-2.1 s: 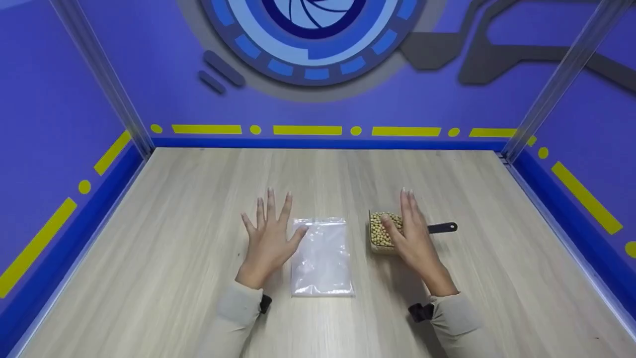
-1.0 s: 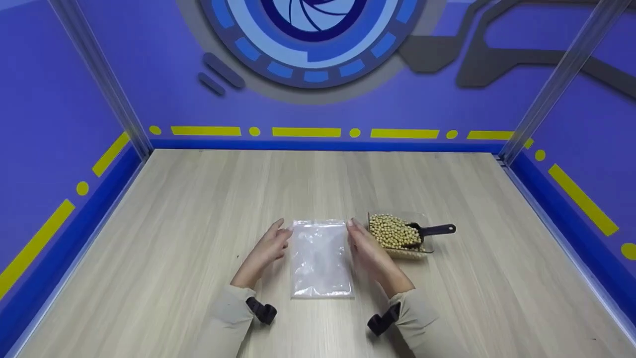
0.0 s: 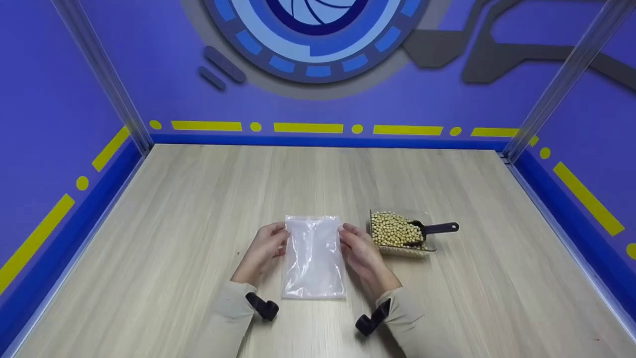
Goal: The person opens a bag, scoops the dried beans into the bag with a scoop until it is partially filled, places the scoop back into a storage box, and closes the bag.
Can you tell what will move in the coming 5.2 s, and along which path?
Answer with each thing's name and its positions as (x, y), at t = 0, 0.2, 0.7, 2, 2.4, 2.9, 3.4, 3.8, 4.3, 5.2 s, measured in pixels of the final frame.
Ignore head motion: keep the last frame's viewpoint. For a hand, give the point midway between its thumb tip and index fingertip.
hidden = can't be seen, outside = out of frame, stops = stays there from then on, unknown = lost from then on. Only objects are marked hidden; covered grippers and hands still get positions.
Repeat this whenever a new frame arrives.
left hand: (291, 232) (291, 230) (298, 226) (311, 220) (314, 221) (317, 222) (319, 217) (320, 216) (338, 232) (340, 236)
right hand: (345, 231) (341, 231) (342, 229) (354, 232) (358, 224) (354, 224) (350, 234) stops

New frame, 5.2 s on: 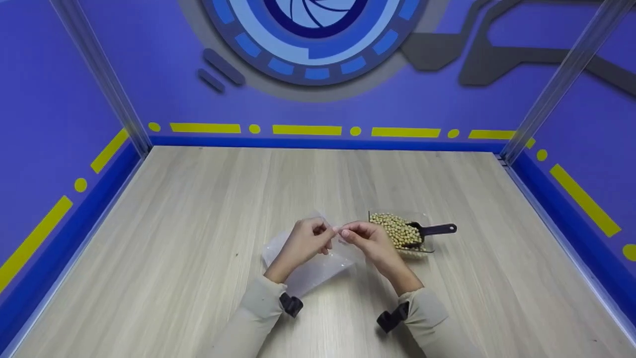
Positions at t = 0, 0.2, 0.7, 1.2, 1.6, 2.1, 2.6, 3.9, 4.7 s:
clear plastic zip bag: (311, 259) (309, 255) (309, 247) (310, 246) (310, 246) (311, 247) (312, 251) (313, 260) (315, 259)
left hand: (338, 238) (338, 238) (337, 239) (337, 240) (337, 240) (336, 241) (335, 240) (331, 248) (331, 254)

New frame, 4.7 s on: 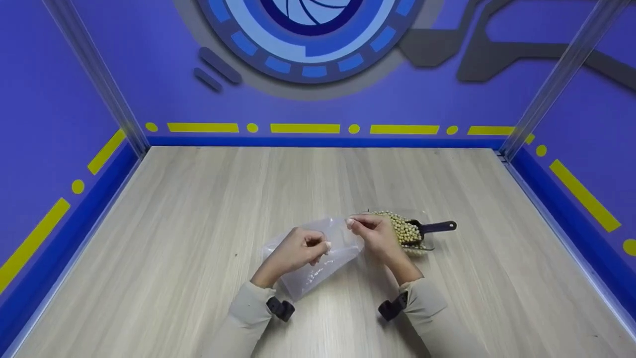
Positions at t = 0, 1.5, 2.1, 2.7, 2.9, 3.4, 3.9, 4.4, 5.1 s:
clear plastic zip bag: (314, 259) (322, 252) (324, 253) (326, 255) (327, 255) (325, 253) (322, 252) stops
left hand: (330, 253) (327, 232) (334, 231) (342, 239) (341, 236) (339, 235) (337, 237) stops
right hand: (352, 225) (358, 227) (352, 233) (352, 230) (352, 231) (359, 226) (385, 217) (420, 222) (424, 233)

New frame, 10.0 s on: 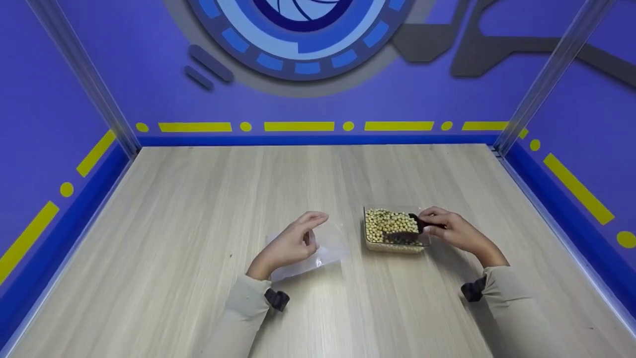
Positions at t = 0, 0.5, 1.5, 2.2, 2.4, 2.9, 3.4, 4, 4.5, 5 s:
black plastic scoop: (405, 225) (406, 223) (405, 218) (390, 215) (382, 216) (366, 222) (359, 225) stops
scoopful of dried beans: (399, 223) (400, 222) (399, 218) (384, 216) (376, 217) (361, 223) (354, 226) stops
right hand: (422, 227) (422, 227) (423, 222) (407, 218) (400, 219) (383, 224) (377, 226) stops

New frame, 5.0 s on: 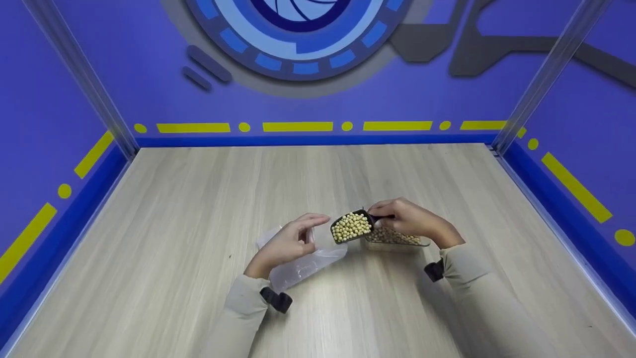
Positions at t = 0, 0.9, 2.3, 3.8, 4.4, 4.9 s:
black plastic scoop: (356, 226) (356, 226) (355, 226) (354, 225) (354, 226) (366, 214)
scoopful of dried beans: (351, 228) (350, 229) (349, 230) (323, 249) (302, 265) (297, 269)
right hand: (374, 225) (373, 224) (373, 222) (372, 219) (373, 220) (386, 213)

